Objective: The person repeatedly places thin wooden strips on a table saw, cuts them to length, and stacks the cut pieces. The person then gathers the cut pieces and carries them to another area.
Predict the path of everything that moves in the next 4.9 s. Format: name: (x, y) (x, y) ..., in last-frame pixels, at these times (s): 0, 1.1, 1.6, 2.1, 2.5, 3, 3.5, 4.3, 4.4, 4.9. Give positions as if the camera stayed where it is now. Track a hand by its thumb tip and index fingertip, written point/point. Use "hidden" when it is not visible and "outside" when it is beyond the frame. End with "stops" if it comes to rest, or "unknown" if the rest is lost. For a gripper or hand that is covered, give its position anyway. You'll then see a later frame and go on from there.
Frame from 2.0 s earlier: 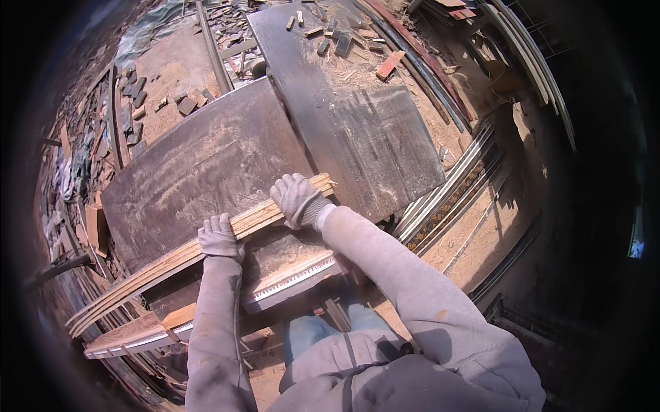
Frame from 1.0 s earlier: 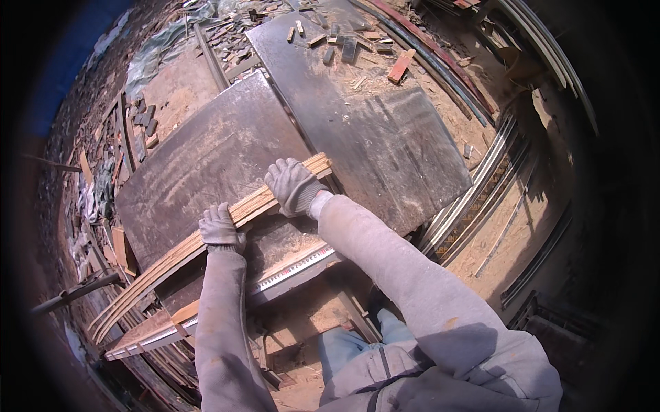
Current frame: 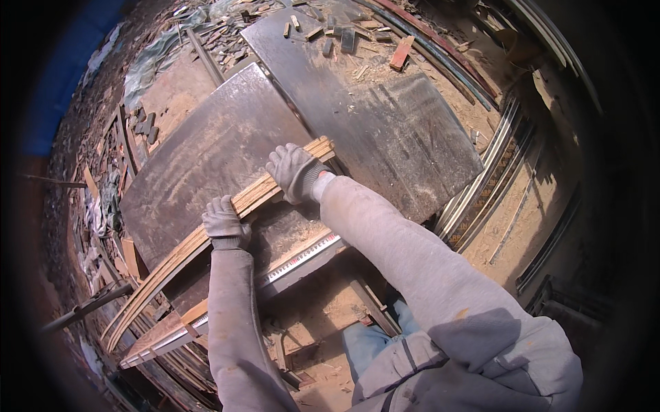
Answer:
bundle of long plywood strips: (204, 235) (197, 278) (262, 356) (351, 391) (298, 401) hidden (615, 214) (457, 278) (460, 272) (457, 257)
sliding metal saw table with ruler fence: (222, 170) (220, 219) (267, 275) stops
left hand: (251, 217)/(228, 198) (268, 247)/(249, 232) (447, 321)/(437, 303) (357, 371)/(369, 357) outside/(393, 411) outside (413, 398)/(391, 402) (400, 335)/(392, 323) (407, 326)/(392, 313) (388, 316)/(380, 300)
right hand: (286, 188)/(280, 170) (306, 222)/(299, 200) (488, 300)/(503, 284) (561, 310)/(578, 303) (509, 329)/(521, 318) outside (535, 370)/(517, 368) (595, 182)/(580, 181) (597, 179)/(584, 178) (580, 156)/(565, 160)

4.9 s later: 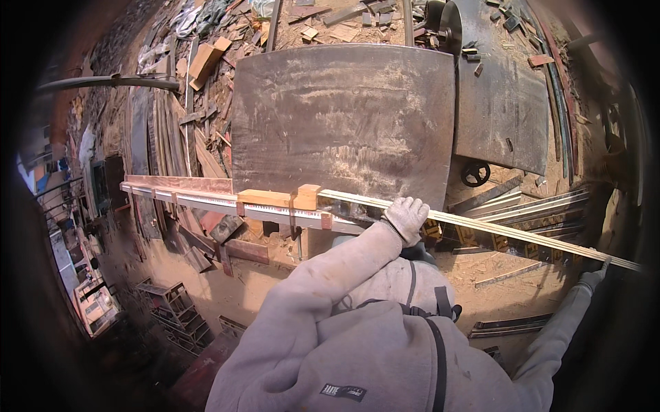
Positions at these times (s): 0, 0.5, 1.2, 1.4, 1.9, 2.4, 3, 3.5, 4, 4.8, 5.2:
bundle of long plywood strips: (490, 234) (480, 221) (486, 199) (485, 207) (506, 155) (503, 153) (511, 147) (513, 143) (516, 138) (554, 133) (537, 132)
short stack of black plywood pieces: hidden hidden hidden hidden hidden hidden hidden hidden hidden (421, 83) (399, 84)
sliding metal saw table with ruler fence: (342, 126) (357, 118) (353, 100) (367, 113) (361, 54) (371, 61) (370, 49) (373, 43) (376, 37) (382, 20) (365, 169)
left hand: (418, 231)/(424, 211) (389, 210)/(386, 190) (383, 185)/(385, 172) (387, 183)/(392, 173) (383, 127)/(385, 118) (411, 128)/(409, 120) (400, 120)/(399, 113) (398, 114)/(396, 109) (402, 104)/(399, 100) (396, 74)/(390, 73) (384, 77)/(374, 71)
right hand: (607, 256)/(596, 248) (578, 229)/(571, 227) (551, 205)/(548, 205) (550, 205)/(548, 206) (571, 165)/(566, 174) (541, 175)/(542, 156) (532, 170)/(529, 148) (531, 165)/(526, 143) (534, 164)/(530, 137) (531, 135)/(528, 114) (498, 117)/(499, 112)

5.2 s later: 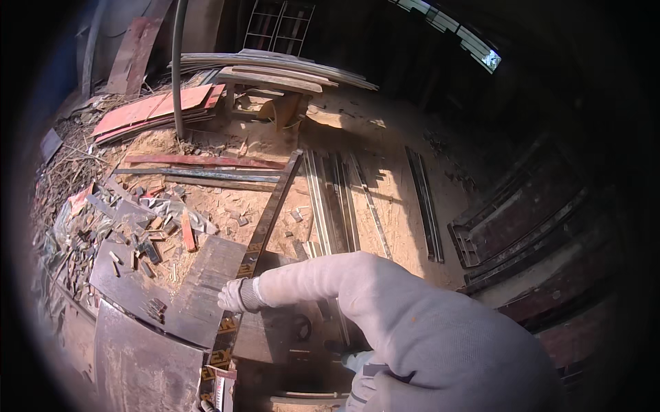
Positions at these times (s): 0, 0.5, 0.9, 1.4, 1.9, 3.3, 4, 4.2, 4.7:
bundle of long plywood strips: (254, 252) (238, 257) (227, 272) (278, 277) (314, 345) (382, 322) (388, 332) (387, 333) (377, 328)
short stack of black plywood pieces: (208, 389) (216, 404) outside outside stops
sliding metal saw table with ruler fence: (146, 366) (146, 366) (146, 366) (146, 366) (146, 366) (146, 366) (146, 366) outside outside
left hand: (201, 397)/(195, 399) outside/(298, 409) (219, 398)/(203, 397) (274, 388)/(274, 379) outside (379, 403)/(362, 404) (384, 409)/(362, 409) (381, 410)/(365, 410) outside
right hand: (238, 300)/(233, 296) (249, 330)/(242, 326) (236, 328)/(228, 325) (288, 317)/(275, 319) (317, 314)/(284, 321) (389, 234)/(379, 236) (391, 250)/(379, 254) (392, 253)/(380, 258) (381, 260)/(368, 266)

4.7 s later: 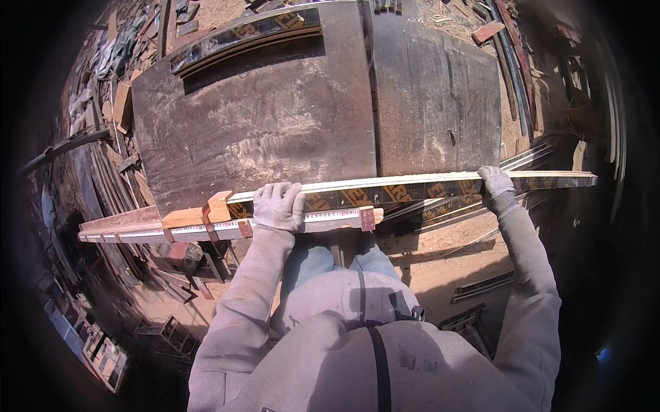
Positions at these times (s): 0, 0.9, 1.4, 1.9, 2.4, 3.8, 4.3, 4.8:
bundle of long plywood strips: (423, 190) (417, 164) (418, 208) outside outside (451, 75) (413, 85) (391, 100)
short stack of black plywood pieces: hidden hidden hidden hidden outside (237, 58) (220, 35) (220, 35)
sliding metal saw table with ruler fence: (258, 113) (255, 101) (269, 153) outside outside (214, 90) stops
left hand: (302, 197)/(299, 186) (288, 171)/(285, 167) (301, 214)/(297, 210) outside outside (243, 62)/(249, 73) (257, 124)/(281, 135) (182, 170)/(189, 174)
right hand: (487, 187)/(480, 172) (459, 171)/(454, 146) (463, 204)/(458, 182) outside outside (446, 96)/(435, 79) (355, 107)/(357, 104) (431, 85)/(417, 68)

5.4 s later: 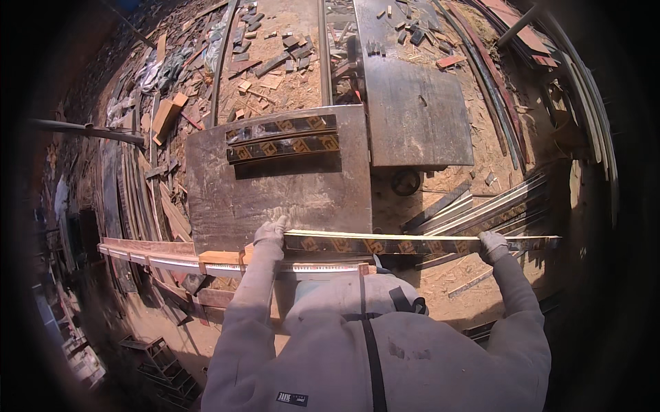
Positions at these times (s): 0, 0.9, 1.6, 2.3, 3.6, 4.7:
bundle of long plywood strips: (418, 245) (404, 261) (405, 249) (397, 238) (375, 91) (429, 238)
sliding metal saw table with ruler fence: (278, 187) (278, 187) (283, 192) (285, 171) (289, 58) (287, 189)
left hand: (283, 217)/(283, 226) (320, 266)/(314, 249) (335, 255)/(327, 243) (312, 236)/(309, 228) (308, 85)/(305, 87) (287, 173)/(286, 178)
right hand: (480, 244)/(482, 240) (482, 254)/(478, 243) (482, 245)/(478, 235) (447, 239)/(439, 223) (425, 103)/(417, 89) (436, 259)/(444, 240)

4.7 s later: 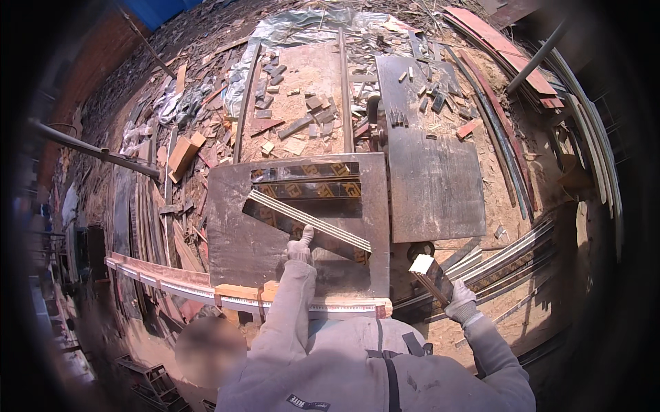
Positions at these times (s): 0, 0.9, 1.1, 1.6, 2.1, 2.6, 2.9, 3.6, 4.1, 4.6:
bundle of long plywood strips: (441, 285) (393, 286) (385, 289) (391, 296) (399, 309) (394, 313) (397, 314) (399, 302) (392, 302) (391, 300)
sliding metal saw table with ruler fence: (299, 232) (299, 232) (299, 232) (299, 232) (299, 232) (299, 232) (299, 232) (312, 240) stops
left hand: (310, 225)/(307, 228) (286, 271)/(290, 271) (273, 277)/(278, 279) (285, 274)/(289, 277) (355, 312)/(352, 298) (343, 318)/(341, 306) (345, 322)/(342, 305) (338, 306)/(338, 297) stops
right hand: (448, 304)/(456, 287) (337, 283)/(338, 280) (354, 289)/(351, 279) (437, 287)/(436, 285) (460, 304)/(459, 298) (456, 306)/(453, 297) (457, 310)/(453, 299) (446, 299)/(445, 290) (449, 301)/(446, 286) (450, 300)/(447, 284)

